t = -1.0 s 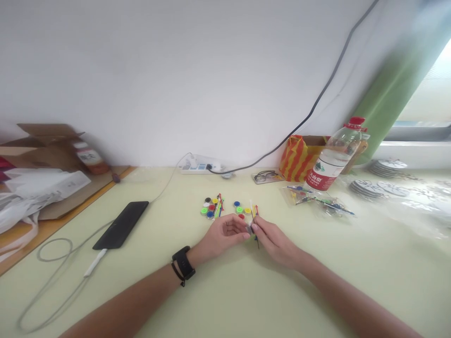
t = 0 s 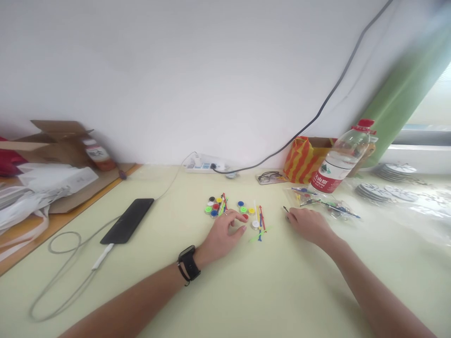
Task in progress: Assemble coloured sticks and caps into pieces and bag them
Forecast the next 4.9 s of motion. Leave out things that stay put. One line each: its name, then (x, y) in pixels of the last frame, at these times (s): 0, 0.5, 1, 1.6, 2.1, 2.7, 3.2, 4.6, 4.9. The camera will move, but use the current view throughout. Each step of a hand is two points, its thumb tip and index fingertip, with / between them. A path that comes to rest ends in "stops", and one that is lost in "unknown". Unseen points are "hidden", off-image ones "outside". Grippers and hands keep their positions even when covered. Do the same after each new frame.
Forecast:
black plastic stick: (287, 210) (285, 212) (286, 213) (288, 214) (299, 216) stops
green round cap: (244, 209) (244, 209) (244, 209) (244, 209) (244, 209) (244, 209) (244, 209) (247, 222) (247, 222)
green plastic stick: (256, 236) (256, 236) (256, 236) (256, 236) (258, 227) (265, 213) (259, 215) (242, 226) (245, 223)
left hand: (246, 227)/(248, 225) (245, 227)/(248, 224) (246, 227)/(248, 223) (249, 235)/(253, 227) (246, 229)/(247, 231) (246, 233)/(252, 219) (246, 234)/(245, 207) (254, 230)/(254, 223) (251, 229)/(252, 222)
right hand: (291, 216)/(295, 225) (292, 217)/(295, 222) (293, 219)/(294, 223) (291, 216)/(285, 216) (271, 226)/(269, 232) (269, 216)/(265, 218) (264, 217)/(260, 221) (257, 224)/(253, 225) (257, 225)/(255, 225)

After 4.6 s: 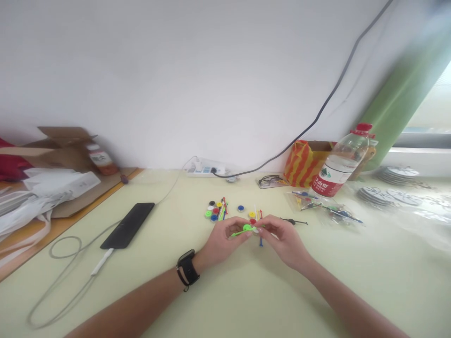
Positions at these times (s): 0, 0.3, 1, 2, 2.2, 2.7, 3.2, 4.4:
green plastic stick: (241, 232) (245, 228) (251, 233) (252, 237) (254, 231) (253, 240) (253, 239) (253, 231)
right hand: (257, 229)/(254, 230) (258, 230)/(255, 230) (259, 229)/(256, 228) (266, 224)/(277, 244) (259, 231)/(261, 229) (260, 235)/(260, 210) (259, 230)/(263, 230) (255, 237)/(257, 232)

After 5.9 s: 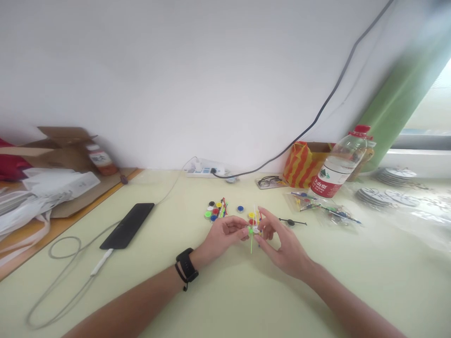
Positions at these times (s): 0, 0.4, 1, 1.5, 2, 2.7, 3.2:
right hand: (261, 238)/(260, 211) (261, 230)/(272, 242) (258, 238)/(255, 229) (256, 236)/(276, 251) (254, 238)/(257, 233) (264, 232)/(266, 247) (256, 239)/(255, 231)

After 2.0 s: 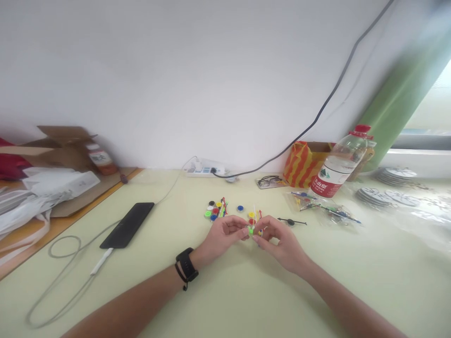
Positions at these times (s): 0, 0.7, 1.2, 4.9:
white plastic stick: (255, 212) (255, 212) (255, 212) (262, 235)
right hand: (254, 237)/(257, 233) (264, 232)/(266, 247) (256, 239)/(255, 231) (266, 228)/(263, 233)

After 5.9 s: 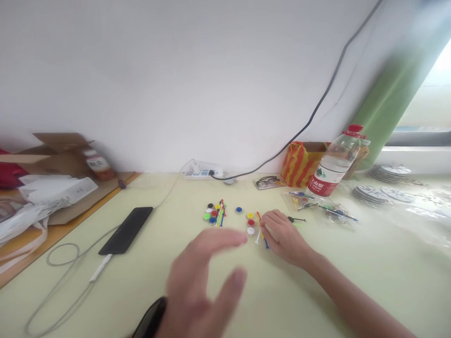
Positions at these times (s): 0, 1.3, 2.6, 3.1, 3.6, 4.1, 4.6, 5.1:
white plastic stick: (259, 236) (249, 230) (244, 231) (243, 233) (241, 233) (244, 233) (252, 226) (248, 237)
right hand: (266, 229)/(264, 233) (261, 232)/(255, 237) (251, 236)/(250, 243) (250, 236)/(250, 245) (248, 236)/(249, 245) (252, 236)/(252, 246) (260, 231)/(257, 234) (256, 241)/(247, 239)

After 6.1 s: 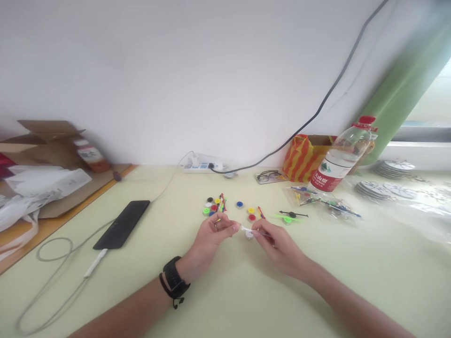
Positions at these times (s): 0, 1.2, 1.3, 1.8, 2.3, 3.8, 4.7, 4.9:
white round cap: (249, 234) (249, 234) (249, 234) (249, 234) (249, 234) (249, 234) (235, 228) (229, 221)
white plastic stick: (247, 229) (246, 231) (247, 229) (248, 232) (247, 232) (252, 226) (264, 209) (276, 212)
left hand: (239, 226)/(229, 226) (244, 232)/(230, 233) (244, 232)/(230, 232) (243, 231)/(231, 232) (244, 233)/(231, 233) (243, 232)/(241, 230) (242, 230)/(240, 228) (237, 224)/(231, 222)
right hand: (255, 233)/(255, 240) (250, 234)/(251, 246) (252, 233)/(252, 244) (250, 236)/(257, 248) (251, 235)/(256, 247) (259, 229)/(260, 236) (271, 216)/(262, 210) (273, 214)/(265, 214)

